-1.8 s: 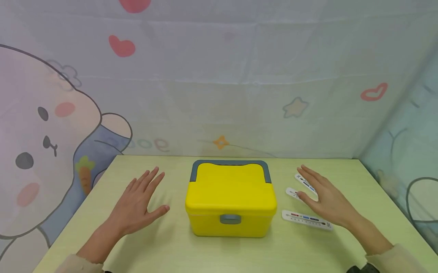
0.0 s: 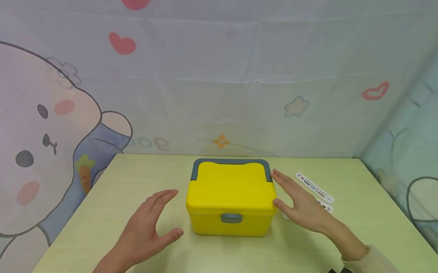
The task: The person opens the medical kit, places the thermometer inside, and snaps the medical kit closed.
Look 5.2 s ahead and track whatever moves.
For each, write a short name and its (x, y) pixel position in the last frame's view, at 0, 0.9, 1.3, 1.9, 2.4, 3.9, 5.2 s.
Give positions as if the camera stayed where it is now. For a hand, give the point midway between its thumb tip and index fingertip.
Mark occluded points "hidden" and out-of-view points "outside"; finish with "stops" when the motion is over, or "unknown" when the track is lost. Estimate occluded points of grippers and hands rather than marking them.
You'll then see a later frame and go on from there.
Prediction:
left hand: (181, 206) (196, 222) (205, 224) (215, 221) (219, 218) (222, 213) (222, 214)
right hand: (267, 184) (261, 188) stops

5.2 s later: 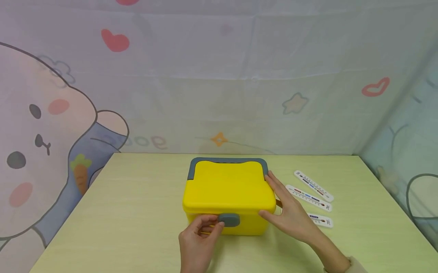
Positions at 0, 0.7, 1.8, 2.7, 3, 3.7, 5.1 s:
left hand: (220, 214) (221, 213) (220, 215) (221, 220) (222, 221) (222, 220) (186, 201)

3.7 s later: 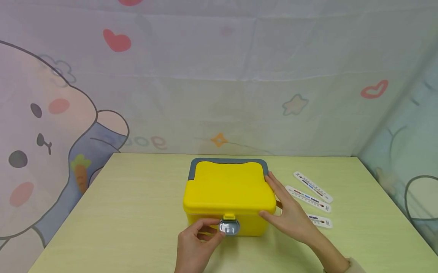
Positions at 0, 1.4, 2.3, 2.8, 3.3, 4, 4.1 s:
left hand: (222, 220) (187, 201) (192, 190) (194, 189) stops

